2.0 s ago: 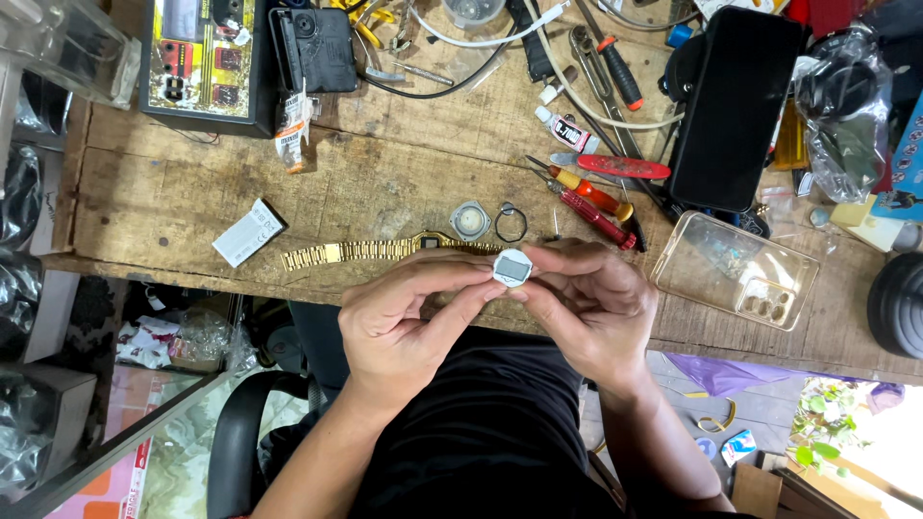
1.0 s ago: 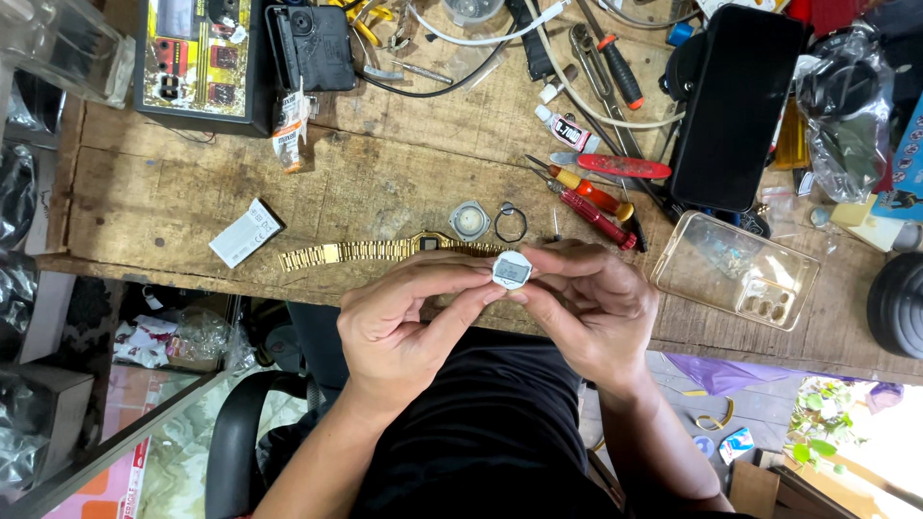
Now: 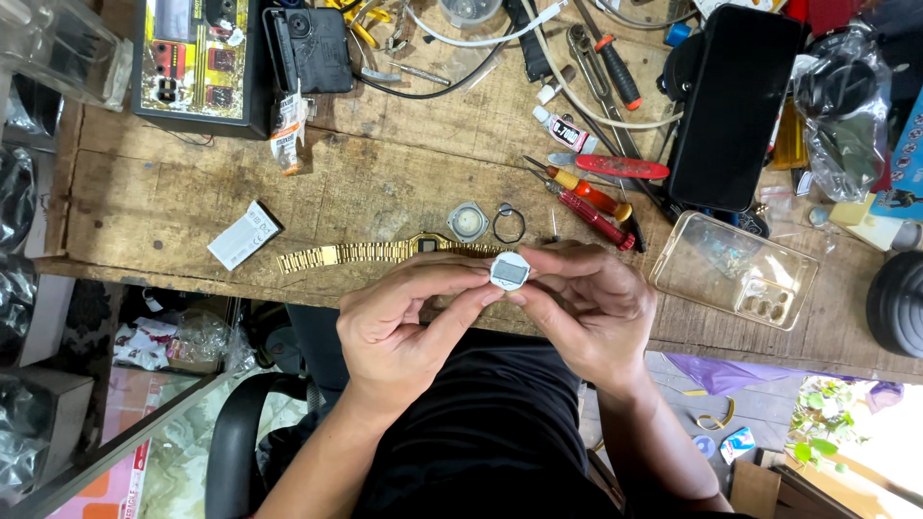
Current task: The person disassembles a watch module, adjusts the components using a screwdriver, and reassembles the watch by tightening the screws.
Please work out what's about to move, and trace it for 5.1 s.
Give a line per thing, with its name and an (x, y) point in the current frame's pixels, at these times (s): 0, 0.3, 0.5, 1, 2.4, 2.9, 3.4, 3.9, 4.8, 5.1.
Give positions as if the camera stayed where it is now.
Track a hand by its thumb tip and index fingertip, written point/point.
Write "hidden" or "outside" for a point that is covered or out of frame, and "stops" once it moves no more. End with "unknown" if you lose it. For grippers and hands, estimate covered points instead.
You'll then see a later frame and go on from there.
left hand: (501, 296)/(485, 281) (501, 295)/(486, 280) (497, 295)/(487, 280) (497, 299)/(482, 272) (497, 285)/(489, 243) (493, 293)/(474, 259) (496, 291)/(481, 264) (496, 291)/(489, 254) stops

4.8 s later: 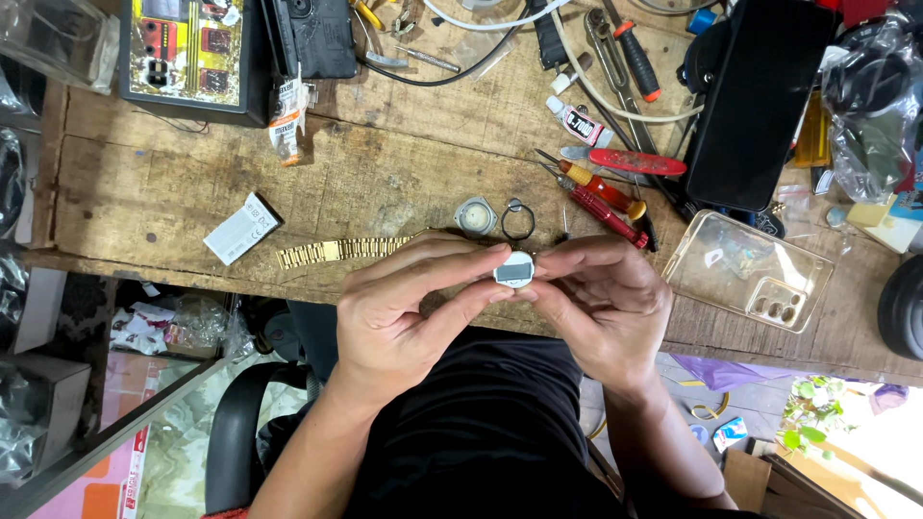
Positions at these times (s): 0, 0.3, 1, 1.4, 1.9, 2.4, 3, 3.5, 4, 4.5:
round digital watch module: (513, 270) (510, 270) (509, 268) (511, 265) (515, 258) (468, 259) (474, 278) (469, 267) stops
red metal precision screwdriver: (600, 209) (600, 209) (600, 209) (600, 209) (600, 209) (600, 209) (605, 215) (646, 231) (592, 297) (597, 291)
left hand: (506, 290)/(503, 251) (503, 292)/(503, 253) (497, 287)/(499, 251) (500, 285)/(498, 249) (502, 281)/(511, 242) (464, 281)/(459, 227) (482, 302)/(473, 259) (474, 289)/(473, 252) (475, 282)/(475, 243) (471, 281)/(481, 249)
right hand: (527, 294)/(555, 267) (526, 295)/(548, 273) (524, 293)/(549, 271) (524, 289)/(553, 262) (517, 274)/(531, 257) (583, 272)/(604, 262) (598, 229)/(616, 208) (633, 249)/(652, 225) (557, 291)/(548, 263) (562, 283)/(556, 258)

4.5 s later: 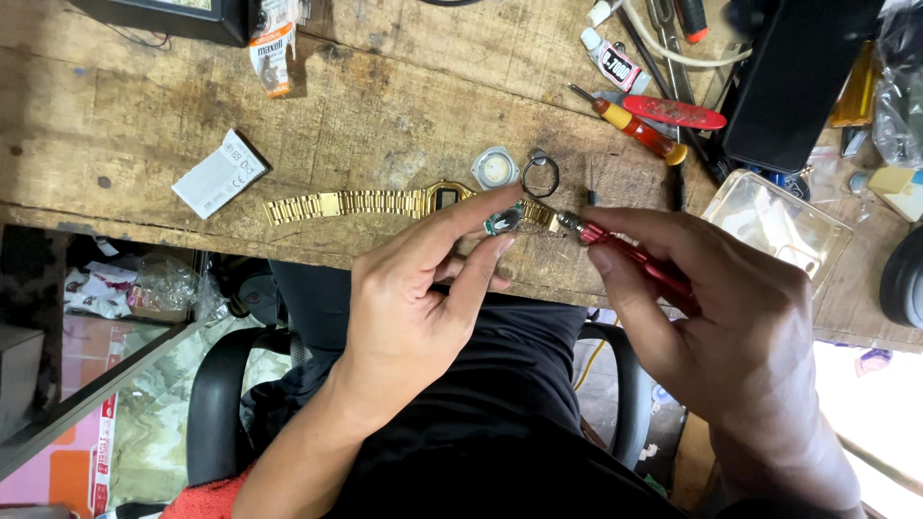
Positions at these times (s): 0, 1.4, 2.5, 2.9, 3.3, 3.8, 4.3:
round digital watch module: (503, 219) (555, 194) (524, 226) (519, 227) (519, 229) (543, 178) (547, 182)
red metal precision screwdriver: (629, 255) (635, 234) (631, 249) (626, 240) (624, 240) (668, 207) (653, 193)
left hand: (499, 242)/(513, 204) (540, 211)/(563, 180) (534, 238)/(520, 218) (529, 240)/(516, 212) (525, 241)/(514, 216) (549, 194)/(532, 164) (553, 196)/(548, 167)
right hand: (601, 245)/(598, 217) (607, 229)/(611, 218) (593, 240)/(591, 219) (582, 235)/(582, 214) (576, 229)/(572, 215) (628, 203)/(624, 177) (615, 189)/(615, 168)

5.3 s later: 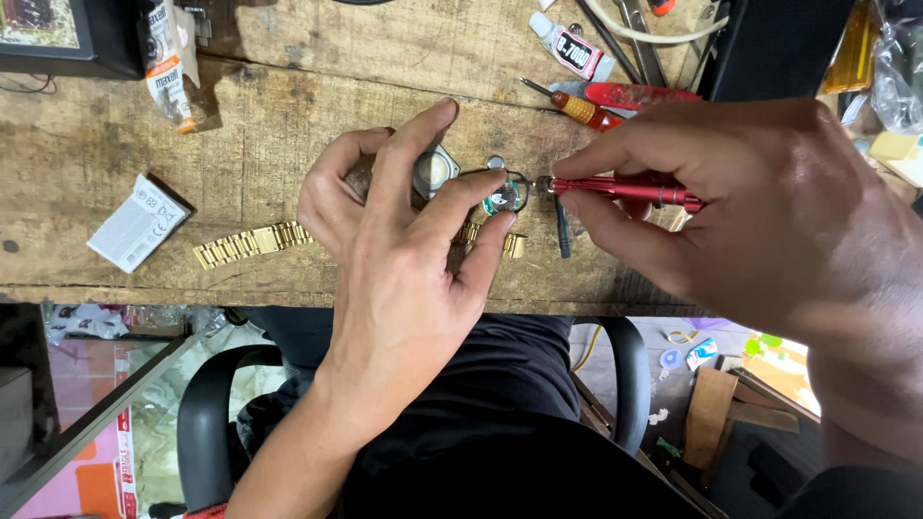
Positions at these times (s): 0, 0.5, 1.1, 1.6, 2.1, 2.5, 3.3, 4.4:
red metal precision screwdriver: (617, 189) (615, 186) (613, 184) (625, 175) (604, 185) (556, 178) (539, 184) (558, 188)
right hand: (568, 185)/(568, 171) (560, 186)/(561, 169) (564, 182)/(562, 169) (565, 172)/(567, 163) (548, 195)/(564, 165) (567, 157)/(583, 210) (536, 187)/(597, 214) (555, 186)/(551, 209)

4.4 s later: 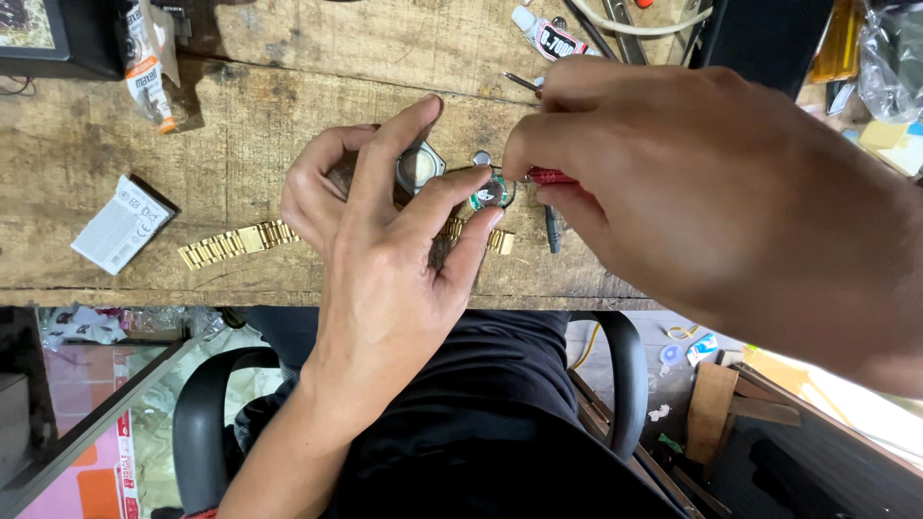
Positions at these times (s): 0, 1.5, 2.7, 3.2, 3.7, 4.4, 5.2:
red metal precision screwdriver: (548, 176) (573, 187) (565, 193) (537, 199) (551, 204) (551, 204) (565, 199)
left hand: (498, 205)/(484, 190) (499, 203)/(480, 177) (501, 202)/(482, 183) (506, 204)/(481, 188) (512, 212)/(477, 181) (493, 212)/(468, 185) (491, 211)/(466, 184)
right hand: (545, 173)/(542, 198) (538, 209)/(544, 204) (533, 194)/(567, 220) (523, 231)/(559, 215) (504, 232)/(531, 139) (513, 239)/(510, 178) (531, 200)/(577, 230)

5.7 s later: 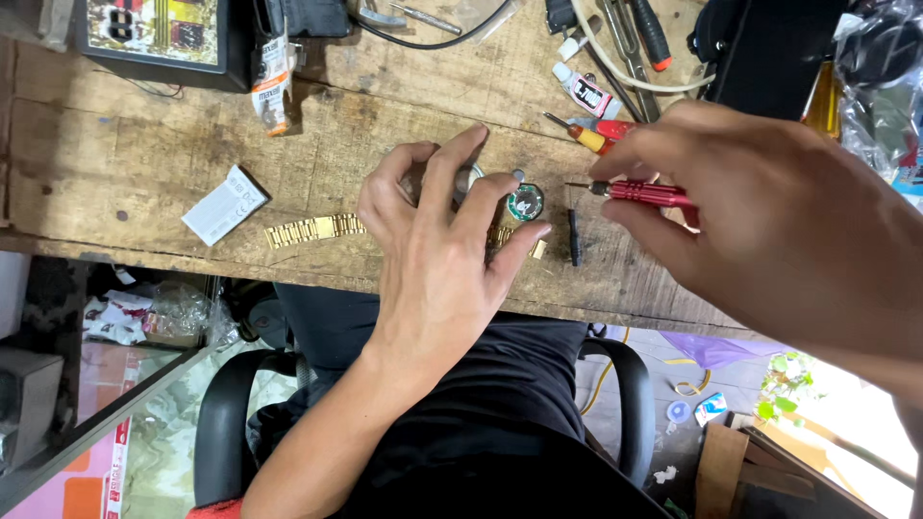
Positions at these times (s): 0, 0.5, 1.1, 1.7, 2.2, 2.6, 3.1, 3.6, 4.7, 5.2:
round digital watch module: (525, 202) (540, 198) (544, 195) (542, 194) (538, 198) stops
red metal precision screwdriver: (643, 193) (662, 208) (629, 208) hidden hidden hidden hidden hidden (598, 206) (578, 210)
left hand: (546, 226)/(508, 188) (524, 216)/(544, 187) (530, 206)/(544, 186) (531, 204)/(538, 189) (527, 206)/(533, 192) (527, 206)/(532, 192) (528, 203)/(531, 192) (523, 203)/(525, 200) (517, 210)/(531, 193) (522, 206)/(531, 192)
right hand: (612, 209)/(605, 167) (635, 220)/(619, 183) (603, 220)/(600, 206) (559, 220)/(617, 252) (598, 234)/(615, 259) (558, 215)/(623, 246) (562, 213)/(567, 210) (599, 219)/(591, 249) (564, 212)/(572, 213) (566, 216)/(588, 234)

